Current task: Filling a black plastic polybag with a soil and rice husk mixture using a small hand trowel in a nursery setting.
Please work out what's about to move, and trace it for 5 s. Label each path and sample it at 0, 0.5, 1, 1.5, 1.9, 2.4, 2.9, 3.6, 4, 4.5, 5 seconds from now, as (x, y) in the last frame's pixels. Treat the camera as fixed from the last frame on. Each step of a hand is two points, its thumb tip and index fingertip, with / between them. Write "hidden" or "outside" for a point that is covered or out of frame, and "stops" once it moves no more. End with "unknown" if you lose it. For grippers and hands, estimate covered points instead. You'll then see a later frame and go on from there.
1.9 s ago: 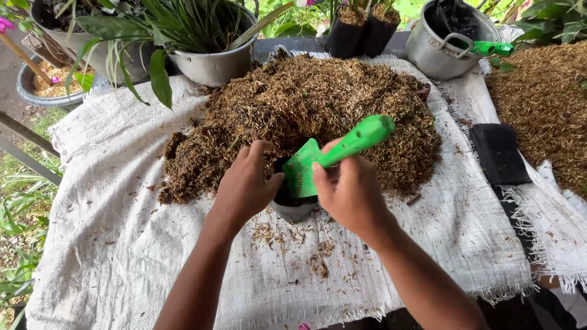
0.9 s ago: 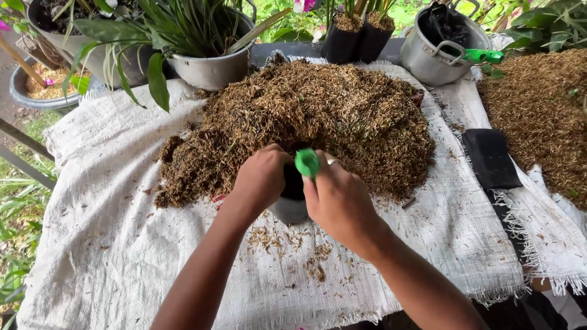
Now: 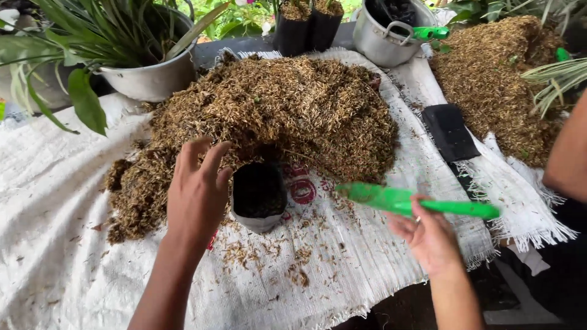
green plastic hand trowel: (415, 204) (379, 181) (376, 177) (289, 185) (282, 177) (284, 164) (283, 173) (293, 170) (289, 162) (285, 163) (278, 175)
left hand: (229, 171)/(227, 147) (237, 176)/(243, 167) (234, 188)/(233, 176) (235, 189)/(225, 171) (234, 192)/(225, 168) (239, 192)/(243, 194) (234, 183)/(231, 178) (254, 187)/(250, 190) (260, 225)/(256, 225) (229, 220)/(246, 196) (210, 205)/(226, 201)
right hand: (415, 203)/(413, 200) (370, 177)/(371, 174) (371, 177)/(372, 168) (282, 193)/(281, 187) (275, 186)/(273, 185) (279, 176)/(279, 180) (276, 176)/(273, 177) (290, 175)/(288, 178) (281, 175)/(278, 162) (276, 177)/(275, 173) (268, 179)/(266, 177)

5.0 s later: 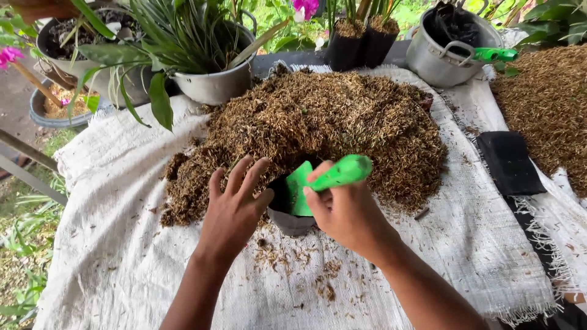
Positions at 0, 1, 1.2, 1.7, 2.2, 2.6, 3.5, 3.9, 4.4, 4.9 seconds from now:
green plastic hand trowel: (319, 183) (442, 195) (438, 240) (383, 187) (419, 190) (372, 188) (347, 184) (331, 186) (334, 175) (320, 178)
left hand: (252, 203)/(266, 202) (293, 227)/(292, 211) (293, 224)/(289, 203) (280, 223)/(277, 203) (272, 216)/(275, 197) (273, 197)/(275, 193) (287, 188)/(268, 204) (273, 185)/(280, 172) (270, 181)/(269, 174) (301, 227)/(294, 228)
right hand: (309, 186)/(307, 184) (436, 201)/(442, 191) (434, 245)/(434, 234) (378, 190)/(381, 184) (413, 193)/(421, 186) (359, 189)/(366, 176) (338, 186)/(339, 182) (320, 188)/(324, 185) (323, 181)/(324, 176) (313, 185)/(314, 175)

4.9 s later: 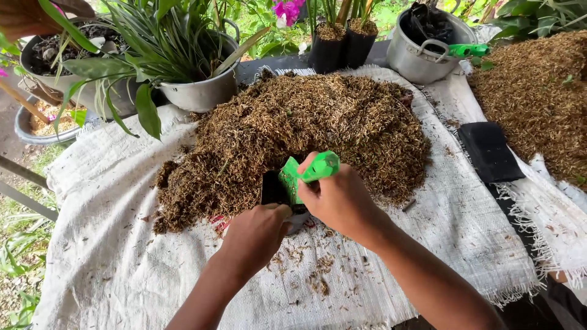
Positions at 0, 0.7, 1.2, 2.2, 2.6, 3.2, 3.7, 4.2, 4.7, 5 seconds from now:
green plastic hand trowel: (305, 175) (294, 173) (310, 170) (445, 202) (380, 188) (390, 179) (365, 197) (356, 204) (363, 207) (365, 212)
left hand: (291, 225)/(284, 226) (297, 225)/(292, 228) (278, 228)/(280, 221) (276, 217)/(277, 205) (254, 216)/(251, 198) (250, 224)/(247, 206) (257, 224)/(254, 210) (267, 228)/(256, 203) (264, 225)/(257, 203) (262, 225)/(255, 204)
right hand: (299, 183)/(299, 173) (292, 185)/(292, 183) (304, 178)/(300, 171) (433, 197)/(442, 200) (371, 185)/(378, 182) (381, 174)/(387, 176) (353, 192)/(360, 193) (346, 200)/(354, 202) (355, 198)/(359, 202) (355, 204)/(358, 207)

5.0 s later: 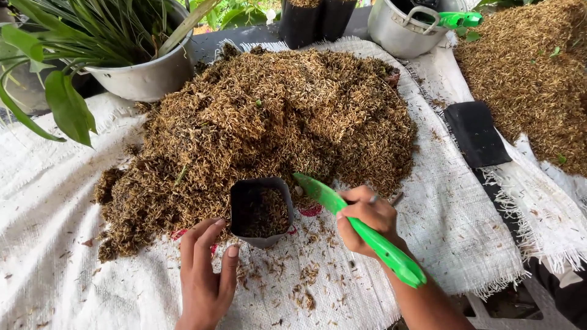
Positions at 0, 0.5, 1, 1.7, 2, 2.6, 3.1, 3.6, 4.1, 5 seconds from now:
green plastic hand trowel: (353, 221) (363, 224) (361, 227) (360, 228) (352, 227) (354, 227) (350, 229) (353, 235) (381, 208) (357, 197)
left hand: (232, 249)/(222, 222) (234, 250)/(226, 224) (232, 252)/(218, 225) (239, 257)/(223, 226) (239, 257)/(223, 224) (243, 257)/(227, 225) (237, 247)/(219, 214) (222, 214)/(215, 188) (245, 242)/(232, 203) (235, 244)/(227, 207)
right hand: (341, 211)/(345, 215) (350, 217)/(356, 218) (351, 218)/(355, 222) (352, 218)/(356, 226) (343, 216)/(346, 223) (344, 215)/(348, 224) (341, 224)/(346, 229) (345, 221)/(345, 235) (368, 200)/(374, 200) (351, 198)/(352, 194)

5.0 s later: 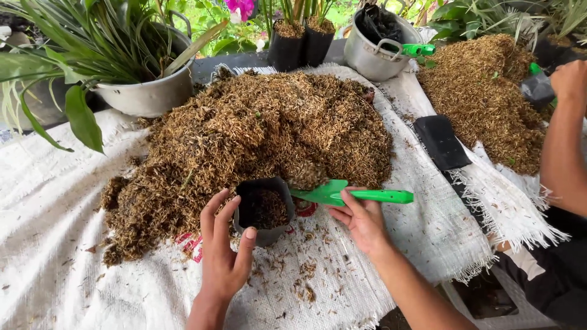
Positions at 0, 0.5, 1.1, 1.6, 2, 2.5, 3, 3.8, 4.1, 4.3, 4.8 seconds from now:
green plastic hand trowel: (349, 194) (375, 174) (307, 173) (299, 176) (295, 187) (315, 192) (305, 195) (270, 181) (272, 182) (287, 177) (281, 180)
open black plastic polybag: (263, 210) (263, 210) (263, 210) (262, 218) (261, 219) (275, 212) (268, 214) (267, 223) (266, 224) (270, 221) (261, 221)
left hand: (249, 229)/(240, 199) (228, 199)/(226, 182) (244, 197)/(238, 171) (226, 196)/(229, 175) (232, 189)/(230, 169) (272, 224)/(262, 220) (300, 250)/(253, 224) (240, 242)/(245, 238) (242, 239)/(248, 225) (232, 208)/(233, 202) (230, 194)/(230, 203)
right hand: (343, 195)/(344, 192) (369, 179)/(374, 173) (299, 174)/(301, 174) (289, 178)/(292, 179) (284, 189)/(287, 187) (300, 194)/(303, 190) (295, 193)/(300, 197) (269, 196)/(272, 203) (271, 200)/(275, 209) (283, 188)/(286, 197) (266, 191)/(274, 192)

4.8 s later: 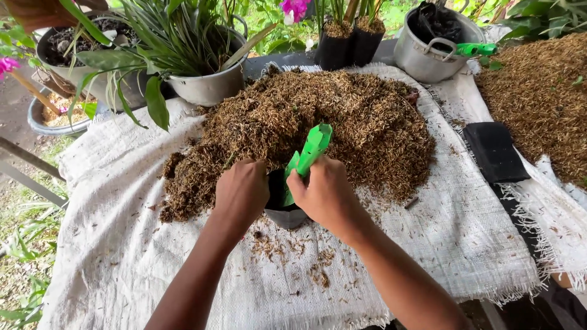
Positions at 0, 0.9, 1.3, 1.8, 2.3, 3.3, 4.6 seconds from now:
green plastic hand trowel: (305, 164) (302, 171) (304, 162) (303, 160) (307, 161) (333, 171) (416, 164)
left hand: (262, 175)/(262, 184) (294, 221)/(290, 220) (290, 221)/(284, 210) (267, 220)/(272, 196) (248, 197)/(253, 202) (269, 175)/(282, 173) (260, 178)/(267, 170)
right hand: (290, 173)/(297, 174) (296, 173)/(294, 171) (298, 170)/(299, 162) (300, 169)/(302, 168) (299, 168)/(303, 176) (324, 171)/(327, 165) (403, 163)/(407, 152)

